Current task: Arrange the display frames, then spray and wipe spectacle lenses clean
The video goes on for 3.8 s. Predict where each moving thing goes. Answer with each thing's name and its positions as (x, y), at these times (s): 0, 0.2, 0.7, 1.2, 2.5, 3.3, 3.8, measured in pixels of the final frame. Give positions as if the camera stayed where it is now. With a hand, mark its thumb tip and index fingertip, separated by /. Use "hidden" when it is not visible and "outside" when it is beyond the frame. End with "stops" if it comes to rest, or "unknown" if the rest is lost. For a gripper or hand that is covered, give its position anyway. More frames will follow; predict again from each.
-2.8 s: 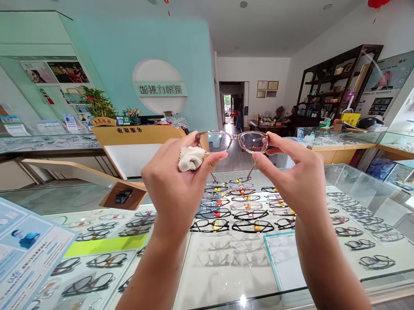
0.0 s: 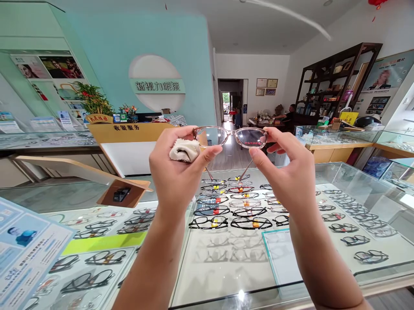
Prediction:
thin rose-gold metal eyeglasses: (231, 136) (229, 136) (231, 133) (229, 133) (240, 138) stops
crumpled white cleaning cloth: (184, 151) (183, 151) (187, 150) (194, 151) (202, 158) (200, 160) (198, 158)
left hand: (221, 149)/(202, 130) (220, 146)/(198, 127) (225, 148)/(203, 124) (228, 149)/(201, 122) (237, 152)/(204, 127) (239, 159)/(203, 130) (235, 153)/(205, 129)
right hand: (254, 150)/(255, 130) (251, 151)/(251, 132) (254, 150)/(259, 117) (252, 151)/(261, 110) (284, 128)/(272, 128) (282, 130)/(269, 134) (279, 131)/(270, 144)

